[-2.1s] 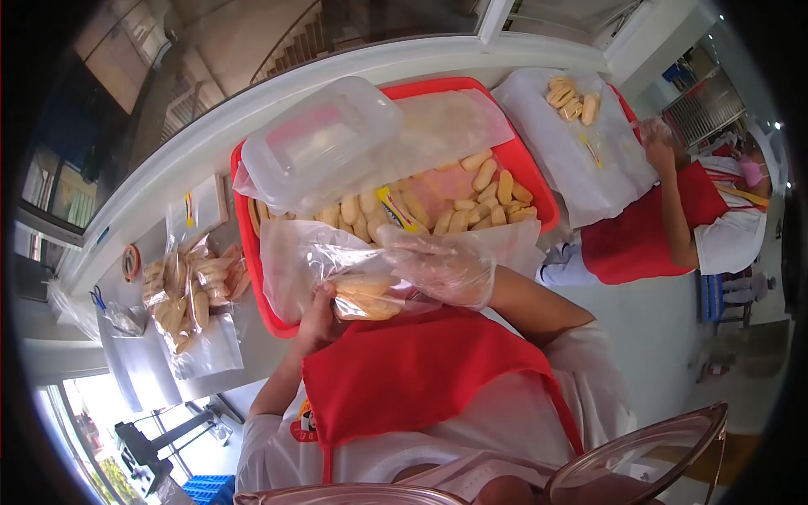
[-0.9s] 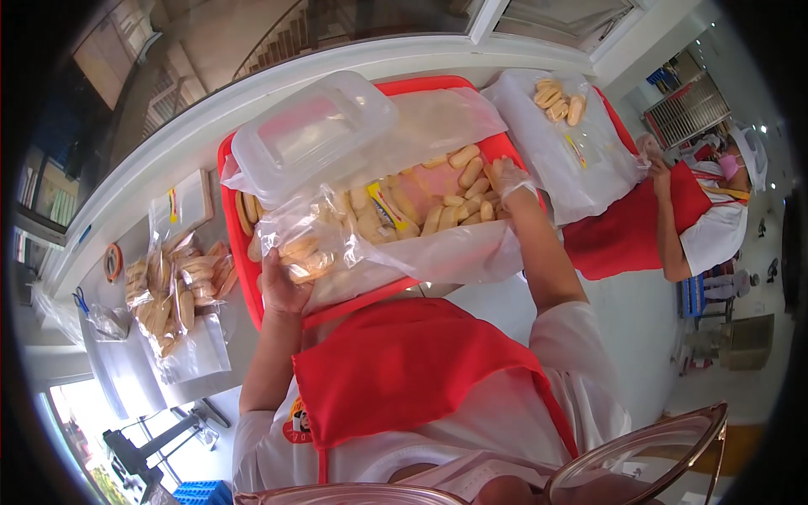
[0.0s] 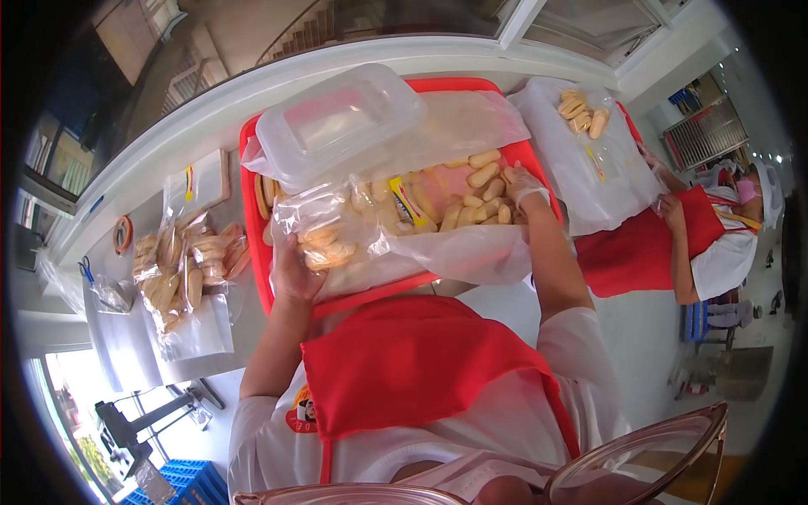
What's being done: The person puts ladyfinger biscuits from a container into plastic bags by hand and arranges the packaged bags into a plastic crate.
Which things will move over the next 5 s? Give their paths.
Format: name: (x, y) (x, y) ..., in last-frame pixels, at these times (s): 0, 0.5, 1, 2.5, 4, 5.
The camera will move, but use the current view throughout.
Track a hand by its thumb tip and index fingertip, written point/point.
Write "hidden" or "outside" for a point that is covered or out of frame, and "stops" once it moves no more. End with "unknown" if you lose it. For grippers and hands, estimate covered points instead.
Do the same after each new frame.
clear plastic bag of ladyfingers: (323, 240) (342, 240) (353, 243) (360, 241) (165, 263) (177, 247)
ladyfinger biscuit sandwich: hidden (425, 213) (373, 209) (387, 248) hidden hidden
left hand: (286, 235)/(305, 213) (312, 239)/(314, 216) (324, 249)/(328, 212) (353, 259)/(342, 238) (136, 277)/(139, 267) (215, 321)/(208, 319)
right hand: (510, 183)/(510, 168) (451, 236)/(441, 202) (413, 220)/(410, 193) (387, 219)/(418, 155) (413, 221)/(413, 191) (442, 196)/(435, 194)

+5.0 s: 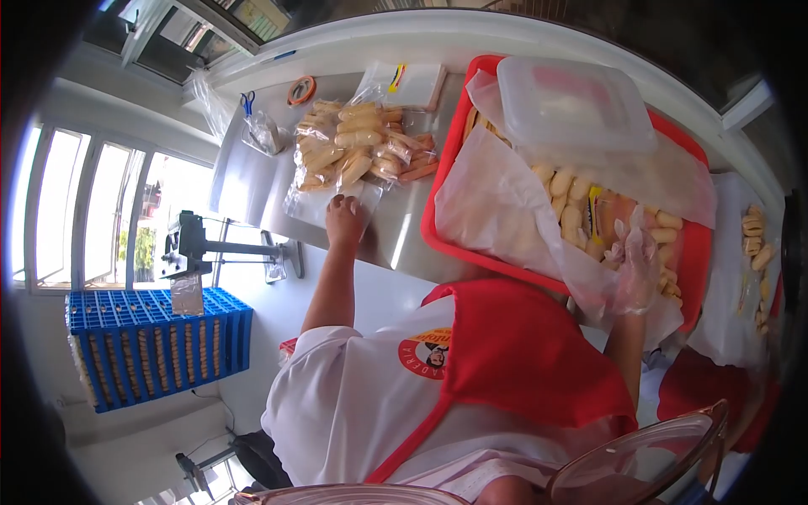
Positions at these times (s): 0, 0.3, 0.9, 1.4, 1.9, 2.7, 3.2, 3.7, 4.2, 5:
clear plastic bag for ladyfingers: (333, 208) (393, 216) (437, 124) (559, 230) (438, 105) (495, 172) (511, 180) (510, 189) (510, 185) (513, 182)
left hand: (360, 207)/(353, 201) (423, 210)/(418, 198) (428, 141)/(441, 148) (524, 200)/(526, 210) (444, 146)/(437, 149) (493, 191)/(487, 189) (508, 186)/(512, 170) (510, 195)/(515, 194) stops
right hand: (638, 233)/(631, 226) (634, 237)/(629, 227) (586, 239)/(598, 194) (584, 254)/(582, 222) (666, 286)/(675, 276) (627, 273)/(648, 258) (676, 270)/(686, 248) (663, 284)/(668, 258) (660, 285)/(663, 263) (649, 255)/(653, 231)

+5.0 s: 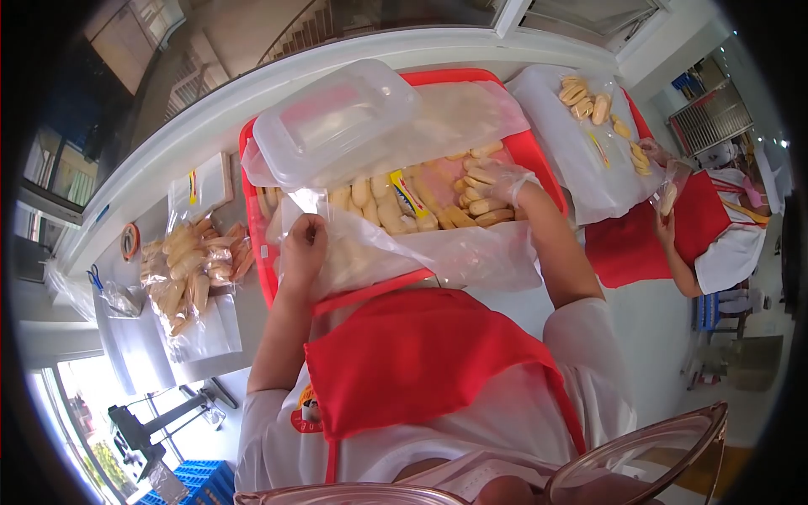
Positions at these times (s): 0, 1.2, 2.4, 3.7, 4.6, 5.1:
clear plastic bag for ladyfingers: (316, 221) (342, 234) (343, 237) (335, 223) (345, 210) (350, 220)
ladyfinger biscuit sandwich: hidden (397, 223) (404, 226) (367, 216) (380, 200) (357, 232)
left hand: (320, 230)/(322, 226) (339, 234)/(343, 223) (342, 246)/(336, 230) (371, 250)/(371, 244) (338, 216)/(326, 191) (341, 208)/(356, 192)
right hand: (476, 192)/(468, 170) (407, 235)/(391, 209) (413, 242)/(403, 210) (392, 239)/(385, 223) (409, 206)/(377, 182) (358, 258)/(348, 217)

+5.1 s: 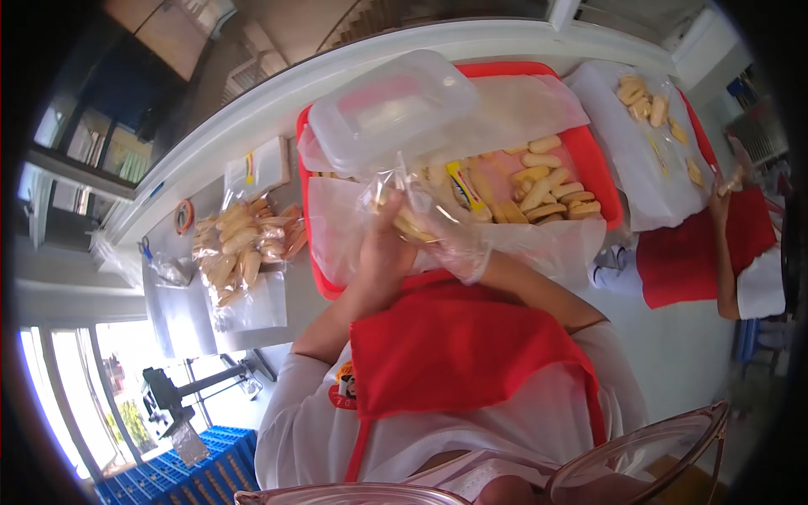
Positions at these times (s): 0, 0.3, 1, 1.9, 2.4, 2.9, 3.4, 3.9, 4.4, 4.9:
clear plastic bag for ladyfingers: (401, 208) (365, 218) (364, 216) (365, 217) (363, 217) (363, 217) (354, 211) (388, 201) (394, 199) (407, 229)
ladyfinger biscuit sandwich: (408, 220) (367, 219) (362, 218) (365, 218) (363, 219) (363, 218) (353, 214) (375, 209) (392, 215) (411, 244)
ladyfinger biscuit sandwich: hidden hidden hidden hidden (553, 158) (552, 156) (540, 151) (431, 196) (396, 186) (405, 224)
left hand: (393, 195)/(410, 181) (346, 204)/(362, 191) (338, 205)/(355, 195) (344, 203)/(359, 198) (342, 206)/(358, 197) (342, 207)/(358, 197) (316, 203)/(338, 187) (352, 200)/(365, 182) (373, 200)/(392, 178) (359, 240)/(393, 212)
right hand: (407, 246)/(400, 205) (464, 239)/(453, 224) (559, 186)/(550, 164) (539, 169)/(542, 153) (551, 164)/(555, 155) (546, 168)/(552, 156) (545, 165)/(549, 141) (450, 217)/(454, 191) (433, 201)/(424, 172) (445, 222)/(429, 203)

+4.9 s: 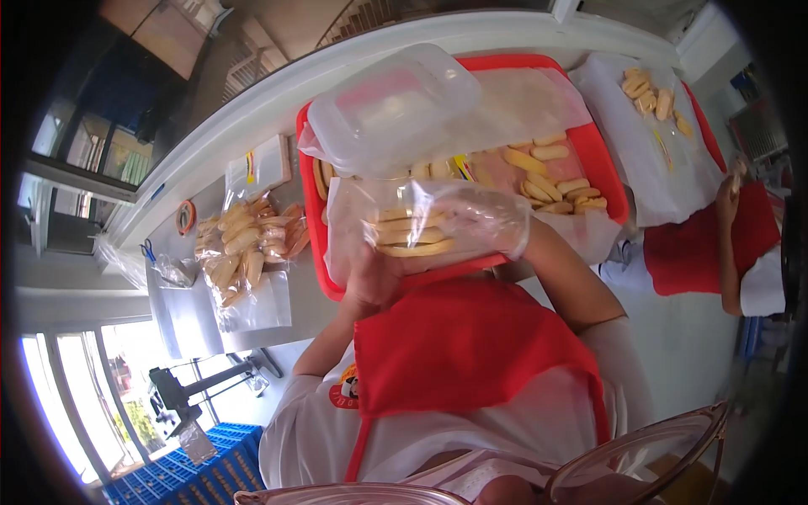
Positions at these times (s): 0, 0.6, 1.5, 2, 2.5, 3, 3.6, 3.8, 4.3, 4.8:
clear plastic bag for ladyfingers: (410, 230) (414, 268) (393, 252) (388, 238) (393, 238) (395, 237) (410, 232) (417, 238) (438, 242) (439, 239)
ladyfinger biscuit sandwich: (414, 245) (420, 285) (399, 272) (395, 256) (399, 256) (402, 255) (419, 251) (427, 257) (443, 261) (443, 258)
ladyfinger biscuit sandwich: (408, 225) (410, 262) (385, 244) (378, 228) (382, 229) (382, 228) (400, 229) (408, 236) (430, 238) (426, 239)
ladyfinger biscuit sandwich: hidden hidden hidden hidden hidden (545, 166) (502, 218) (495, 216) (470, 206) (453, 197)
left hand: (362, 241)/(396, 211) (375, 243)/(409, 244) (355, 243)/(392, 230) (347, 232)/(385, 215) (350, 231)/(390, 214) (353, 233)/(383, 213) (382, 241)/(383, 212) (394, 248)/(400, 221) (400, 242)/(400, 215) (377, 220)/(402, 203)
right hand: (449, 222)/(433, 203) (453, 283)/(430, 253) (531, 189)/(535, 177) (526, 172)/(527, 156) (548, 153)/(552, 139) (541, 180)/(536, 154) (515, 229)/(504, 208) (528, 229)/(512, 211) (507, 214)/(500, 191) (489, 195)/(481, 180)

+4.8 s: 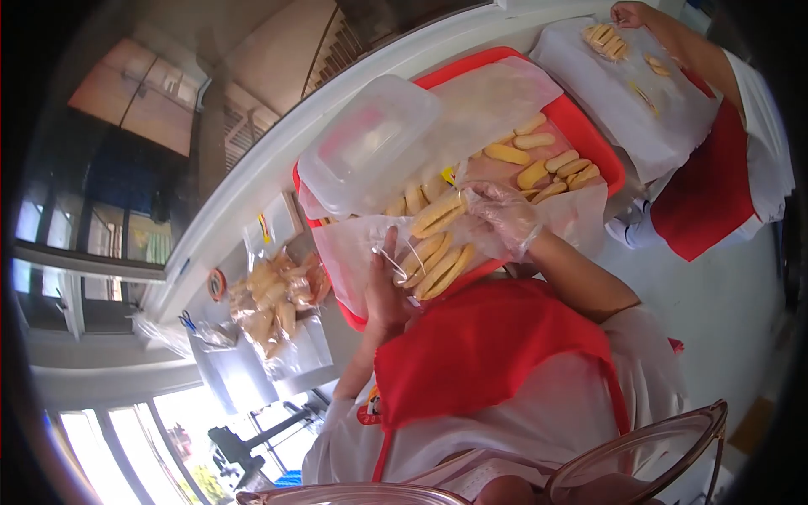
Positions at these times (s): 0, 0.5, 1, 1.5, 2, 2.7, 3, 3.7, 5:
clear plastic bag for ladyfingers: (437, 255) (444, 250) (452, 255) (458, 260) (459, 262) (460, 266) (461, 270) (463, 268) (271, 283)
ladyfinger biscuit sandwich: (446, 271) (455, 269) (468, 270) (480, 271) (484, 274) (484, 274) (486, 274) (486, 274) hidden
ladyfinger biscuit sandwich: (425, 258) (436, 258) (449, 270) (458, 275) (462, 278) (462, 280) (462, 280) (462, 274) hidden
ladyfinger biscuit sandwich: (439, 213) (433, 218) (431, 235) (435, 250) (436, 258) (438, 271) (438, 283) (437, 271) hidden
left hand: (376, 252)/(397, 230) (410, 250)/(411, 231) (426, 245)/(428, 234) (418, 227)/(425, 224) (415, 224)/(424, 221) (425, 222)/(431, 220) (426, 219)/(431, 216) (454, 281)/(452, 250) (273, 295)/(263, 283)
right hand: (471, 202)/(462, 189) (458, 215)/(455, 191) (442, 221)/(436, 203) (436, 226)/(434, 212) (440, 237)/(434, 218) (447, 251)/(433, 227) (448, 256)/(440, 241) (467, 239)/(470, 231) (479, 234)/(473, 216)

